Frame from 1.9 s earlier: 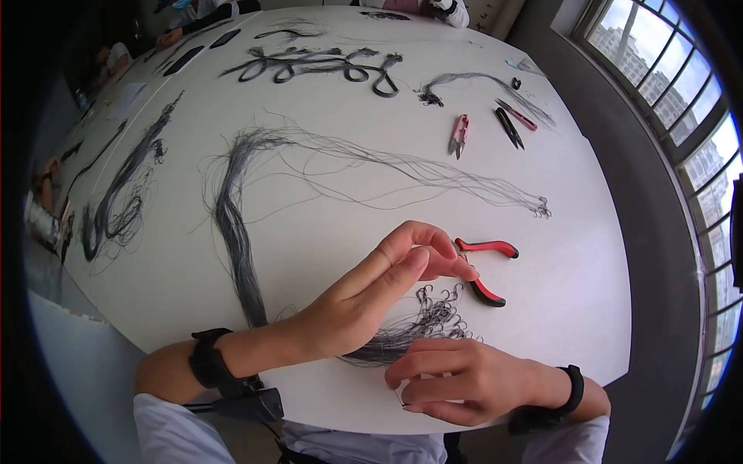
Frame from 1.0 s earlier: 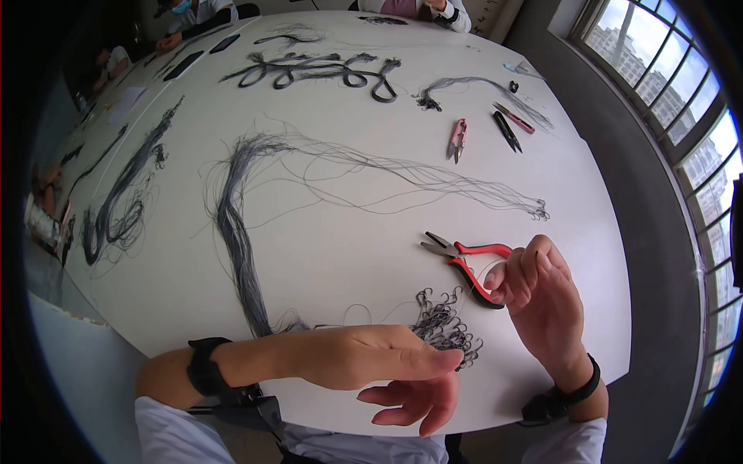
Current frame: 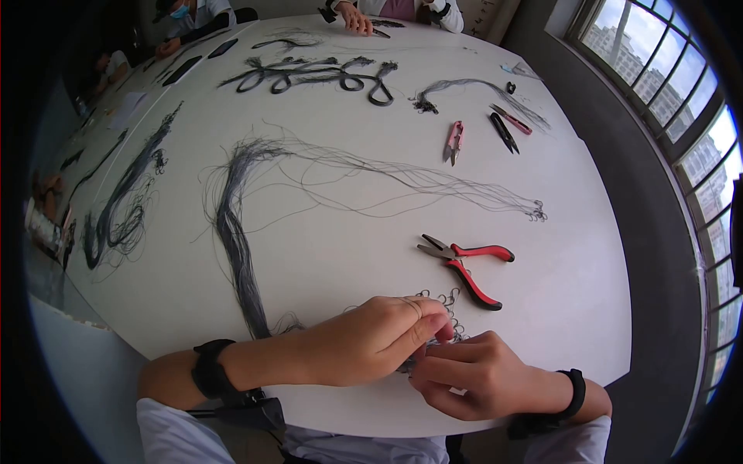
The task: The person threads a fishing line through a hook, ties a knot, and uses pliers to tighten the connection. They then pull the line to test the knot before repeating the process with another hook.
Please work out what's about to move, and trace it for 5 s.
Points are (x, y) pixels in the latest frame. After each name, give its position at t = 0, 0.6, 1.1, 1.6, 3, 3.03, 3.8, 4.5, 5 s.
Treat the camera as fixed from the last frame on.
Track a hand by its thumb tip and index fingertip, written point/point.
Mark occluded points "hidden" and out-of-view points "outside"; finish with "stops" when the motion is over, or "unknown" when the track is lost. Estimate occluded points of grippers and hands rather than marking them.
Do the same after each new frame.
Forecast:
fishing hook with line: (413, 374) (436, 358) (441, 351) (433, 275) (446, 329) (445, 332) (437, 319) (440, 307) (437, 305)
left hand: (444, 314)/(456, 323) (437, 337)/(423, 388) (431, 350)/(424, 390) (418, 284)/(420, 327) (432, 341)/(425, 373) (431, 344)/(425, 375) (425, 331)/(437, 342) (425, 319)/(438, 336) (423, 317)/(437, 331)
right hand: (427, 381)/(426, 378) (453, 366)/(443, 363) (449, 353)/(452, 343) (434, 348)/(414, 300) (460, 323)/(448, 293) (460, 327)/(447, 301) (459, 330)/(452, 320) (448, 314)/(435, 306) (449, 313)/(439, 306)

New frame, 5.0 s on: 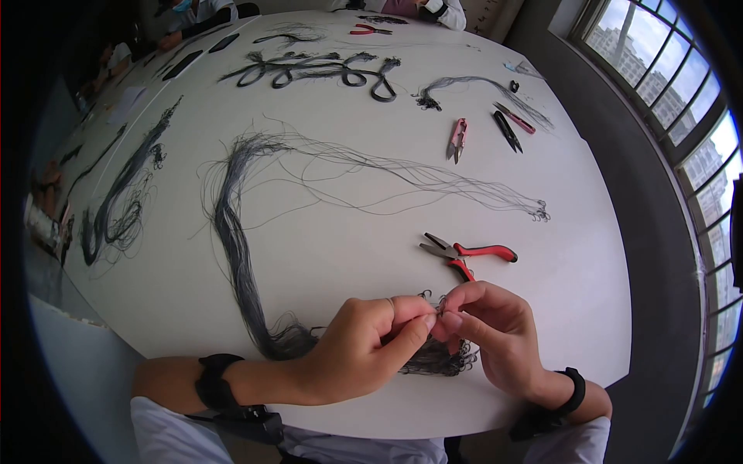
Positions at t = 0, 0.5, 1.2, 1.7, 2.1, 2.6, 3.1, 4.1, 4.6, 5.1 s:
red and black pliers: (460, 255) (460, 255) (460, 256) (471, 282) (465, 290) (469, 295) (463, 289) (458, 280) stops
fishing hook with line: (441, 306) (440, 311) (421, 281) (416, 272) (419, 279) (424, 284) (419, 279) (418, 267) (420, 262) (415, 269)
left hand: (427, 319)/(440, 333) (429, 324)/(440, 334) (404, 294)/(420, 311) (403, 281)/(418, 304) (408, 283)/(419, 309) (413, 287)/(423, 315) (410, 282)/(417, 312) (406, 278)/(411, 308) (410, 273)/(415, 304) (410, 276)/(417, 304)
right hand: (453, 315)/(442, 308) (446, 320)/(451, 313) (469, 290)/(481, 276) (465, 307)/(482, 297) (456, 314)/(474, 301) (458, 313)/(478, 304) (457, 306)/(475, 302) (453, 293)/(471, 295) (457, 291)/(477, 290) (460, 294)/(475, 287)

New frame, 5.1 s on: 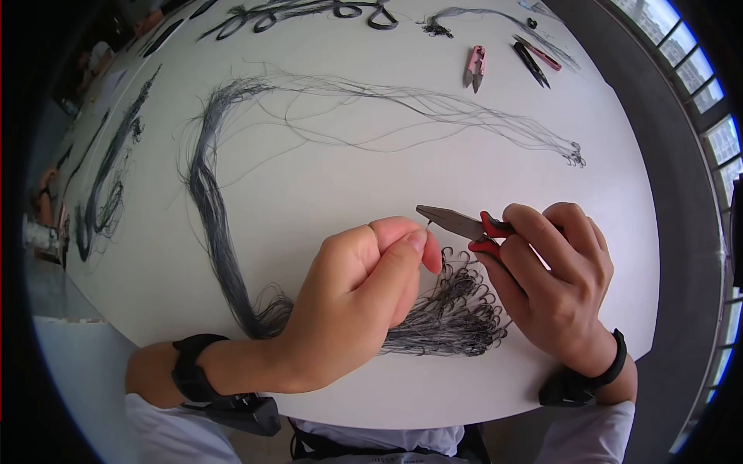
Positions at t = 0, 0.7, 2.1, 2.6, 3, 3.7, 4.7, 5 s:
red and black pliers: (488, 235) (513, 224) (495, 207) stops
fishing hook with line: (430, 223) (445, 219) (484, 305) (485, 303) (489, 307) (491, 313) (572, 158) (567, 159)
left hand: (422, 234)/(432, 273) (423, 229)/(439, 270) (444, 300)/(457, 291) (453, 307)/(460, 294) (456, 309)/(465, 295) (448, 308)/(459, 301) (197, 51)/(230, 36) (166, 51)/(200, 57)
right hand: (489, 255)/(510, 248) (503, 249)/(521, 247) (490, 305)/(481, 309) (492, 305)/(490, 303) (495, 306)/(498, 304) (491, 319)/(488, 316) (574, 162)/(569, 171) (573, 159)/(571, 168)

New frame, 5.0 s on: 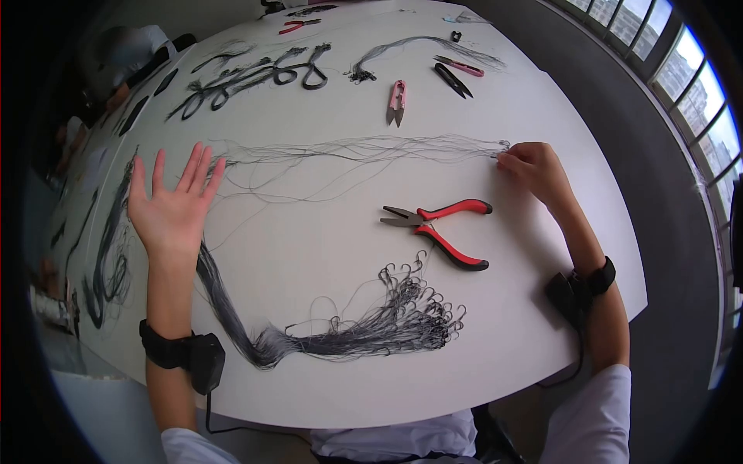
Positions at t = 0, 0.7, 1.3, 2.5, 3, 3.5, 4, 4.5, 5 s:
fishing hook with line: hidden hidden (417, 257) (405, 251) (359, 380) (472, 373) (395, 287) (389, 322) (384, 347)
left hand: (149, 151)/(174, 149) (349, 255)/(360, 258) (354, 258)/(364, 260) (387, 325)/(407, 379) (259, 176)/(316, 140) (347, 270)/(408, 353) (318, 260)/(400, 405) (251, 202)/(420, 228) (352, 250)/(414, 270)
right hand: (501, 156)/(503, 164) (453, 209)/(452, 202) (429, 252)/(428, 246) (423, 249)/(413, 250) (391, 369)/(386, 370) (463, 382)/(455, 394) (412, 283)/(422, 289) (417, 310)/(402, 300) (405, 346)/(394, 357)

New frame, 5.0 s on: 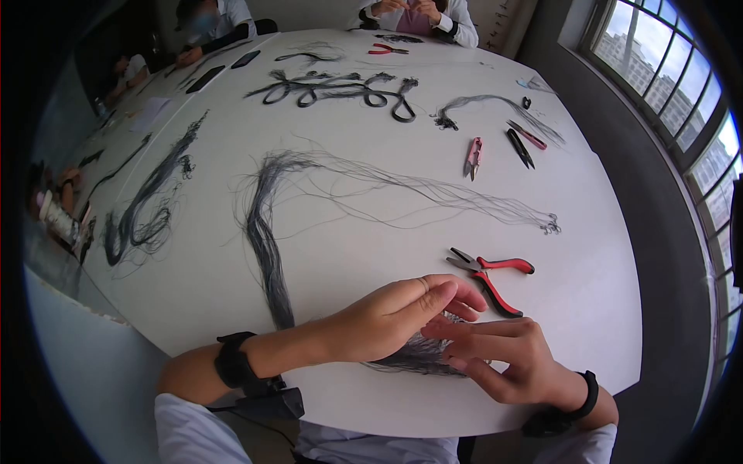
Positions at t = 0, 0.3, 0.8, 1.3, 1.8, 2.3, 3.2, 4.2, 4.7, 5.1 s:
fishing hook with line: (447, 361) (460, 393) (445, 365) (430, 416) (525, 335) (530, 344) hidden (451, 315) (452, 322) (456, 317)
left hand: (453, 278)/(482, 304) (452, 288)/(473, 308) (414, 231)/(476, 256) (436, 258)/(477, 251) (471, 338)/(469, 375) (464, 359)/(456, 380) (460, 300)/(518, 363) (441, 312)/(458, 303) (440, 327)/(451, 351) (443, 328)/(454, 339)
right hand: (460, 363)/(450, 370) (474, 390)/(465, 386) (454, 377)/(452, 374) (448, 413)/(443, 412) (524, 333)/(519, 343) (524, 334)/(526, 338) (488, 307)/(481, 309) (473, 330)/(466, 322) (469, 332)/(464, 318) (476, 331)/(468, 316)

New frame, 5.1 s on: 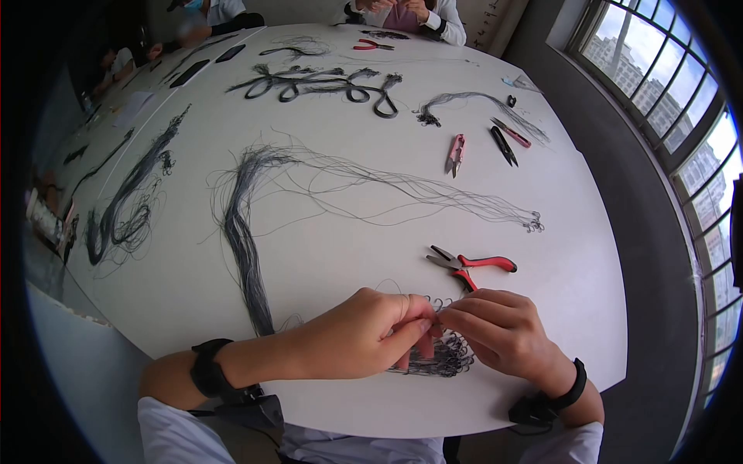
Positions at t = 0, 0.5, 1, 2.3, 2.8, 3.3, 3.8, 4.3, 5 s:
red and black pliers: (463, 267) (463, 267) (464, 267) (464, 296) (461, 295) (466, 295) (467, 294) (464, 295) (465, 280)
fishing hook with line: (437, 317) (436, 318) (419, 277) (418, 276) (417, 278) (422, 278) stops
left hand: (423, 328)/(435, 339) (426, 329)/(430, 338) (408, 290)/(419, 301) (409, 286)/(426, 296) (409, 286)/(428, 294) (413, 286)/(430, 299) (415, 282)/(432, 308) (412, 282)/(424, 314) (411, 281)/(411, 311)
right hand: (458, 331)/(449, 316) (456, 328)/(449, 314) (470, 294)/(485, 270) (455, 310)/(472, 302) (454, 313)/(471, 303) (457, 308)/(477, 303) (457, 309)/(479, 305) (457, 310)/(477, 305) (463, 286)/(481, 287)

